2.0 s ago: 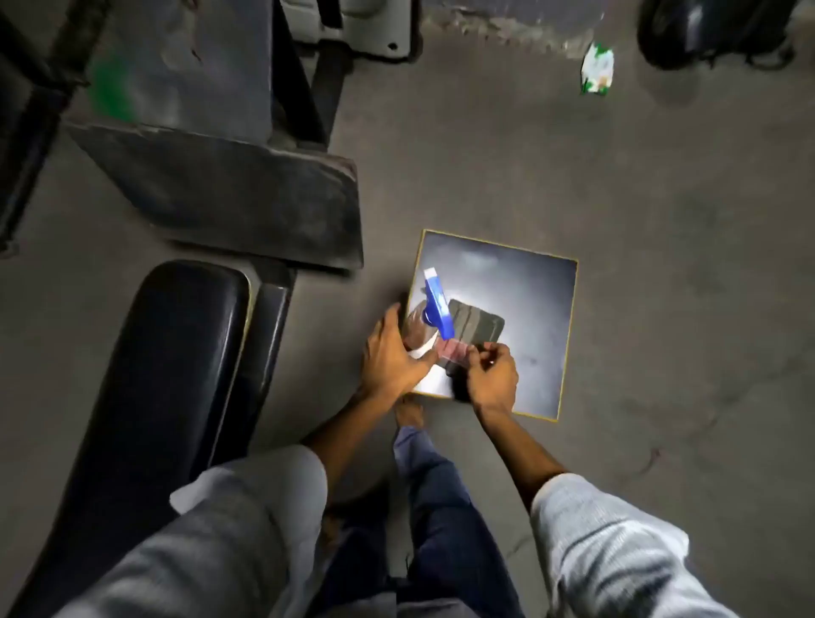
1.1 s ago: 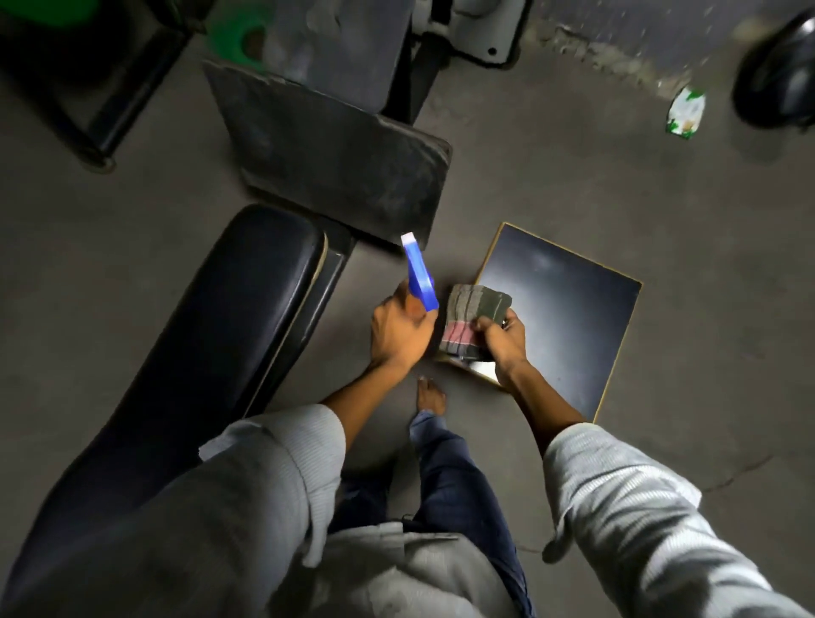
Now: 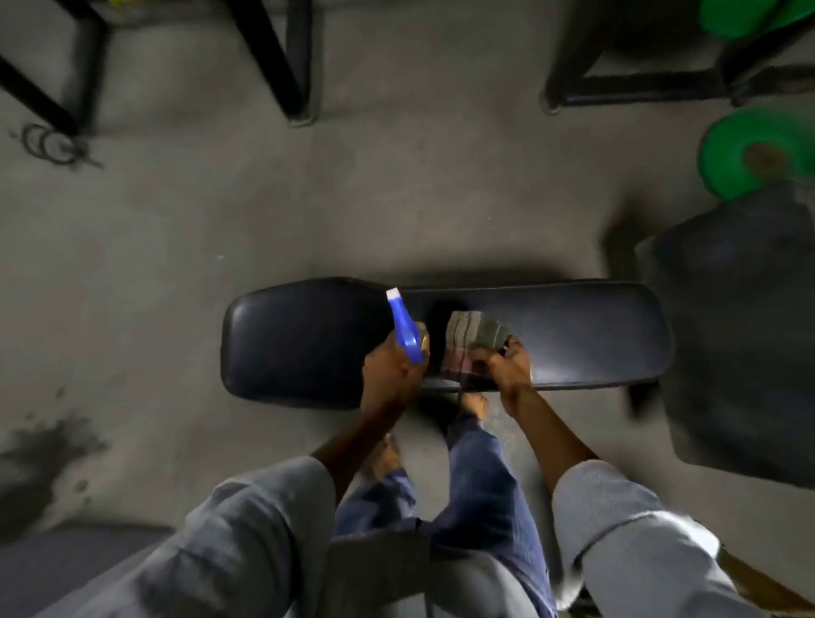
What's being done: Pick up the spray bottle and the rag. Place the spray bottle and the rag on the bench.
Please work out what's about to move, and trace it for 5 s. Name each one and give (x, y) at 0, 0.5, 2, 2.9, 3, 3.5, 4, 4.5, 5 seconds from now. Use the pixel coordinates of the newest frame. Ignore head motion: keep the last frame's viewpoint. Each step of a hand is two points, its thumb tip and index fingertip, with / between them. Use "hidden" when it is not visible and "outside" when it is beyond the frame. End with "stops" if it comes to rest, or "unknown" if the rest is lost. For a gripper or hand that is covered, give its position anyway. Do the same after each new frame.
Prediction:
clear spray bottle with blue trigger head: (410, 339) (416, 333) (345, 360) (327, 368) (331, 363) (344, 348) (382, 346) (408, 362) (385, 384)
left hand: (427, 341)/(418, 350) (429, 333)/(427, 345) (338, 372)/(306, 357) (340, 369)/(310, 357) (340, 371)/(310, 357) (342, 365)/(312, 349) (351, 355)/(322, 337) (351, 361)/(318, 349) (363, 365)/(328, 356)
right hand: (473, 358)/(485, 338) (449, 341)/(454, 302) (321, 333)/(321, 341) (291, 352)/(301, 358) (298, 345)/(304, 353) (318, 319)/(327, 332) (360, 315)/(370, 327) (379, 338)/(390, 345) (348, 369)/(359, 374)

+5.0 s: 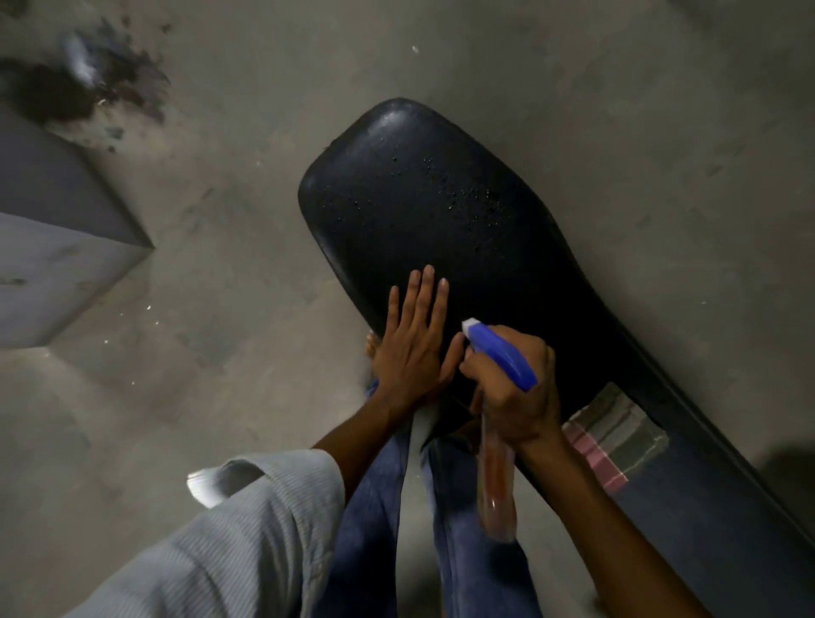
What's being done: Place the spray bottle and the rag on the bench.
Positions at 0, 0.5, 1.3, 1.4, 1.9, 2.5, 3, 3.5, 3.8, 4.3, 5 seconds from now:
clear spray bottle with blue trigger head: (497, 427) (539, 466) (597, 502) (584, 512) (520, 560) (537, 584) (567, 578) (606, 617) outside outside outside
left hand: (461, 334)/(437, 281) (470, 382)/(459, 333) (458, 328)/(435, 280) (457, 327)/(435, 279) (430, 338)/(438, 281) (473, 374)/(496, 312) (487, 383)/(500, 330) (549, 478)/(577, 429) outside/(662, 596) outside outside
right hand: (467, 347)/(475, 370) (514, 389)/(515, 408) (621, 427)/(604, 458) (595, 428)/(581, 457) (513, 473)/(515, 495) (570, 503)/(558, 524) (615, 530)/(604, 540) (624, 604)/(655, 617) outside outside outside

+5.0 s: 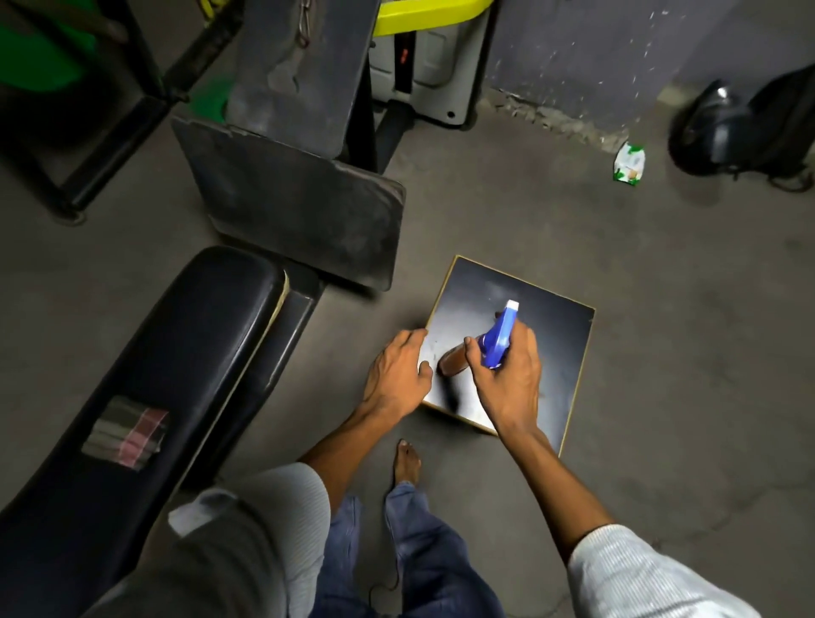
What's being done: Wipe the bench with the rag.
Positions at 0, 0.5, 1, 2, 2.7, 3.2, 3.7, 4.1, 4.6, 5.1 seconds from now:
folded green and pink plaid rag: (126, 432) (126, 432) (126, 432) (124, 431) (88, 461) (58, 496) (6, 557) outside outside outside
left hand: (424, 363)/(420, 332) (391, 373)/(384, 343) (229, 424)/(215, 399) (72, 526)/(46, 530) (55, 541)/(17, 555) (29, 582)/outside outside outside outside outside
right hand: (473, 343)/(494, 329) (426, 388)/(464, 390) (249, 396)/(262, 387) (106, 458)/(95, 436) (74, 488)/(47, 471) (44, 523)/(15, 513) outside outside outside outside

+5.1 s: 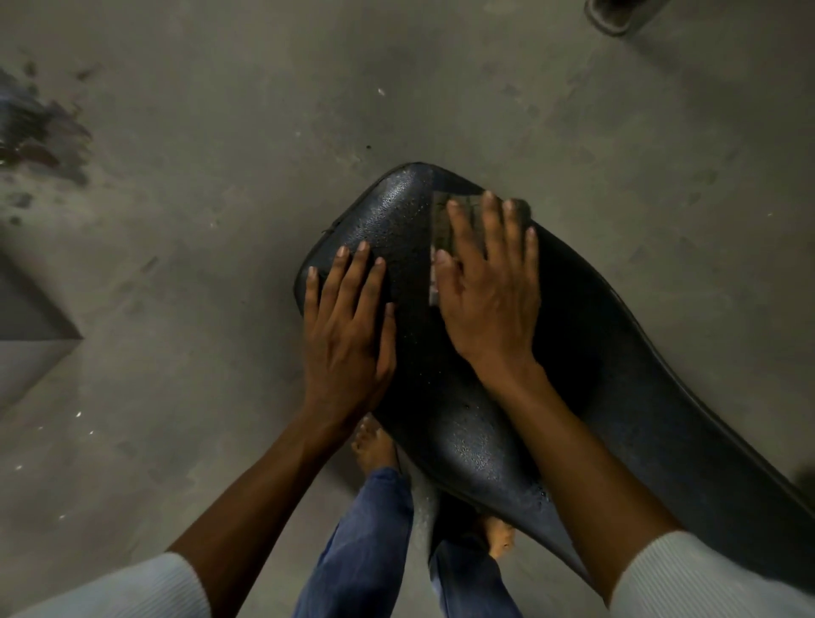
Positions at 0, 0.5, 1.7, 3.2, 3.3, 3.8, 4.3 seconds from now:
folded green and pink plaid rag: (479, 251) (441, 207) (389, 331) (431, 377) (458, 399) (474, 424) (502, 430)
left hand: (383, 301)/(371, 256) (362, 305)/(345, 263) (304, 299)/(291, 269) (489, 399)/(473, 341) (511, 440)/(506, 378) (531, 474)/(538, 414) (569, 498)/(580, 436)
right hand: (448, 246)/(465, 194) (401, 194)/(417, 152) (340, 351)/(326, 292) (554, 368)/(571, 327) (566, 379)/(586, 338) (603, 441)/(624, 400) (658, 514)/(689, 479)

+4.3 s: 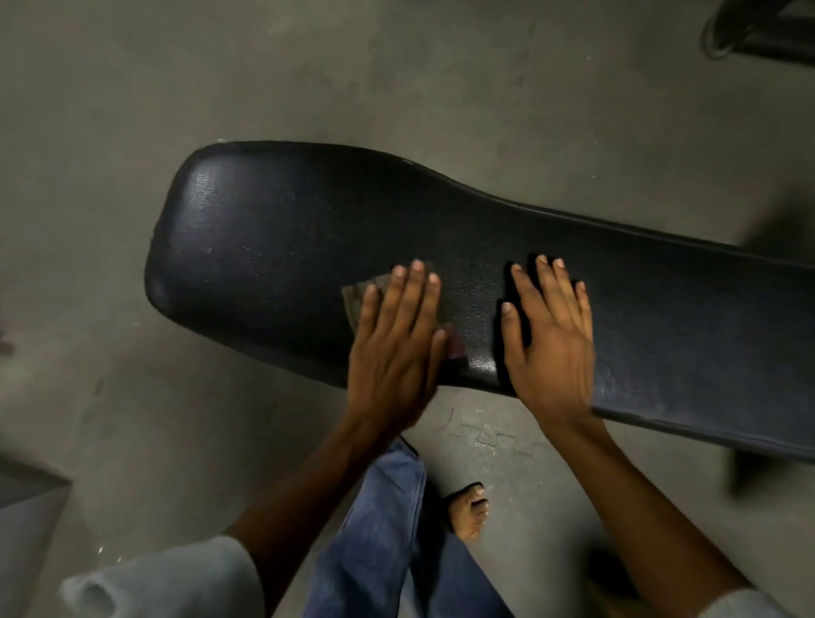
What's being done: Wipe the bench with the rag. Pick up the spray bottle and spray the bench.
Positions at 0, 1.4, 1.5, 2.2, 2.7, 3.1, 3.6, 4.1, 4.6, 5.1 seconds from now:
folded green and pink plaid rag: (401, 324) (533, 286) (556, 293) (595, 287) (571, 278) stops
left hand: (438, 328)/(425, 278) (537, 251)/(534, 210) (518, 251)/(514, 211) (544, 242)/(534, 206) (714, 343)/(729, 317) outside outside outside outside outside
right hand: (515, 299)/(526, 259) (579, 272)/(593, 235) (545, 263)/(565, 224) (594, 251)/(618, 214) (790, 368)/(796, 348) outside outside outside outside outside

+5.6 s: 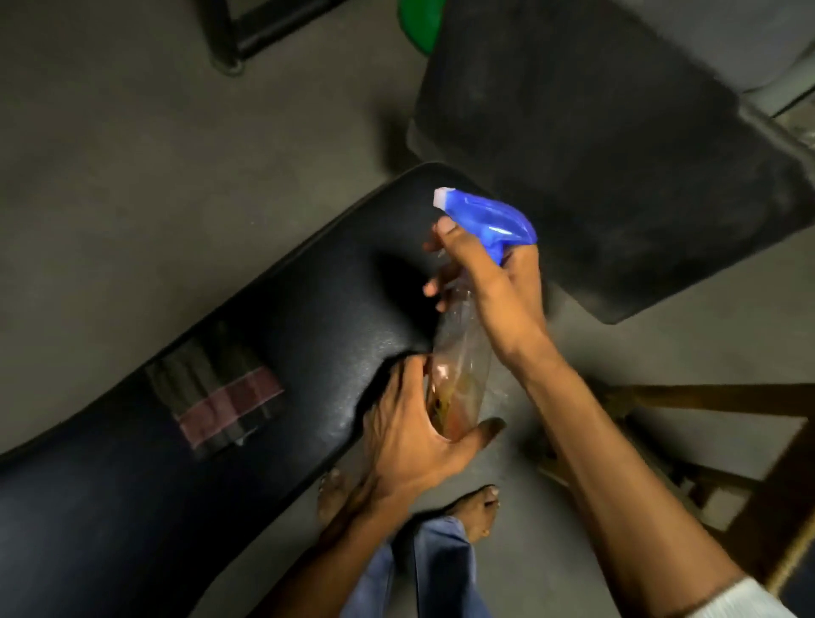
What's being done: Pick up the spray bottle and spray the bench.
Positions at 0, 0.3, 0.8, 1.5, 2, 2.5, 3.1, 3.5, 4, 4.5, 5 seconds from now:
clear spray bottle with blue trigger head: (467, 312) (340, 363) (299, 397) (408, 360) (460, 382) (497, 399) (456, 472) (412, 549) (405, 607) outside outside
left hand: (500, 422)/(442, 365) (322, 357)/(286, 331) (295, 371)/(256, 336) (345, 348)/(317, 315) (378, 346)/(356, 307) (378, 345)/(355, 307) (358, 399)/(337, 361) (332, 450)/(311, 414) (277, 522)/(245, 492) outside/(113, 591) outside
right hand: (443, 225)/(439, 217) (316, 293)/(322, 285) (292, 336)/(319, 353) (411, 287)/(424, 305) (467, 304)/(470, 328) (518, 314)/(525, 326) (447, 382)/(458, 408) (391, 433)/(415, 458) (389, 475)/(411, 491) (215, 603)/outside outside

